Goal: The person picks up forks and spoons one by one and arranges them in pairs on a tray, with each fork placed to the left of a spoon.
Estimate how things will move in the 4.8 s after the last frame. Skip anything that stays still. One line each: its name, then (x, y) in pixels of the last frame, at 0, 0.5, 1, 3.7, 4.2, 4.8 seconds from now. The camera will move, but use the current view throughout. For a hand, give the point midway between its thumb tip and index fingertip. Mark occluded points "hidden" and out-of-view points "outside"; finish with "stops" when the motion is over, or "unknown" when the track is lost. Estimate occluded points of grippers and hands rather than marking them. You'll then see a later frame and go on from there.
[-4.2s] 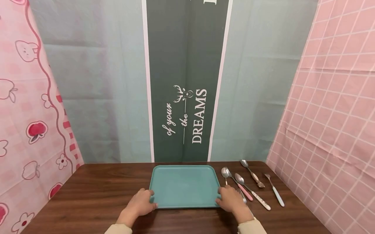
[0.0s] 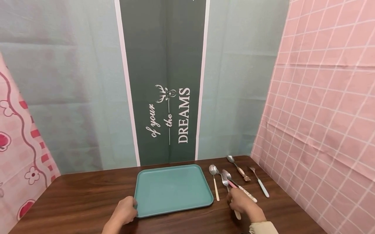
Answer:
cream-handled fork: (231, 196) (218, 193) (206, 192) (154, 192) (146, 194) (145, 190)
right hand: (236, 208) (223, 203) (210, 201) (154, 202) (146, 204) (144, 199)

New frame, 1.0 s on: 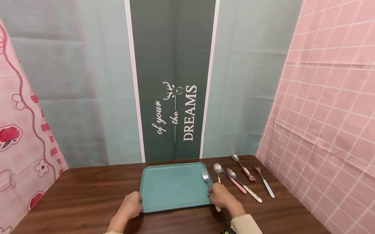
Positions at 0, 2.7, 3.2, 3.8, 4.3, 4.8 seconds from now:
cream-handled fork: (211, 190) (159, 189) (152, 190) (150, 187) stops
right hand: (215, 199) (159, 199) (151, 200) (149, 196) stops

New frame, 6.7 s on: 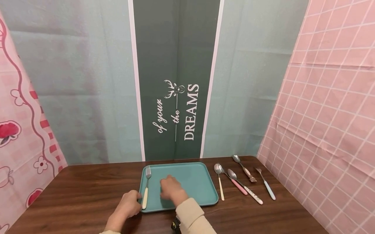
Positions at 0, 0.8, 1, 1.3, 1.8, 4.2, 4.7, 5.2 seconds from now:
right hand: (165, 193) (181, 191) (185, 191) (190, 188) (203, 184) (226, 188) unknown

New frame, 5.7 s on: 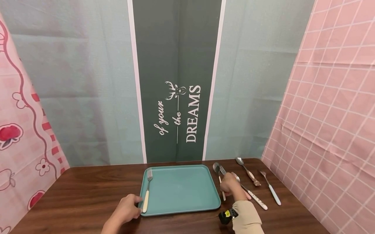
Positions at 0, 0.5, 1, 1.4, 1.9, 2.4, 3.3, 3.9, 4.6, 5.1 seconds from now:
cream-handled spoon: (220, 181) (213, 182) (201, 182) (192, 183) (185, 184) (178, 186) (170, 190) (164, 188) (161, 189) (159, 188)
right hand: (229, 189) (222, 190) (208, 189) (200, 191) (192, 194) (185, 197) (178, 201) (169, 200) (166, 201) (163, 199)

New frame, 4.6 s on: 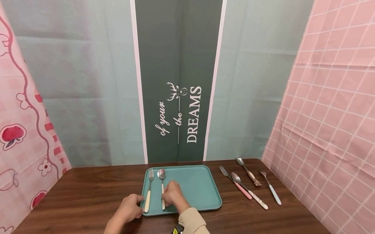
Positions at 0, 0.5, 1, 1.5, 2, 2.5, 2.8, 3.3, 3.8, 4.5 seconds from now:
right hand: (167, 200) (164, 199) (164, 199) (164, 200) (163, 200) (167, 199) (166, 197) (171, 196) (184, 191) (201, 190)

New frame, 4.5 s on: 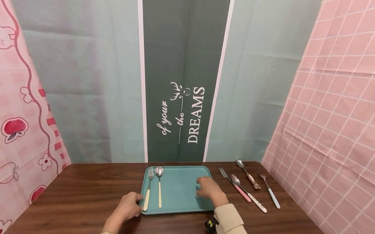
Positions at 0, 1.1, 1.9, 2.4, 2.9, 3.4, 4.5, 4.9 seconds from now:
pink-handled fork: (235, 185) (235, 185) (235, 185) (234, 187) (232, 185) (231, 183) (214, 183) (206, 183)
right hand: (201, 191) (226, 191) (235, 194) (237, 194) unknown

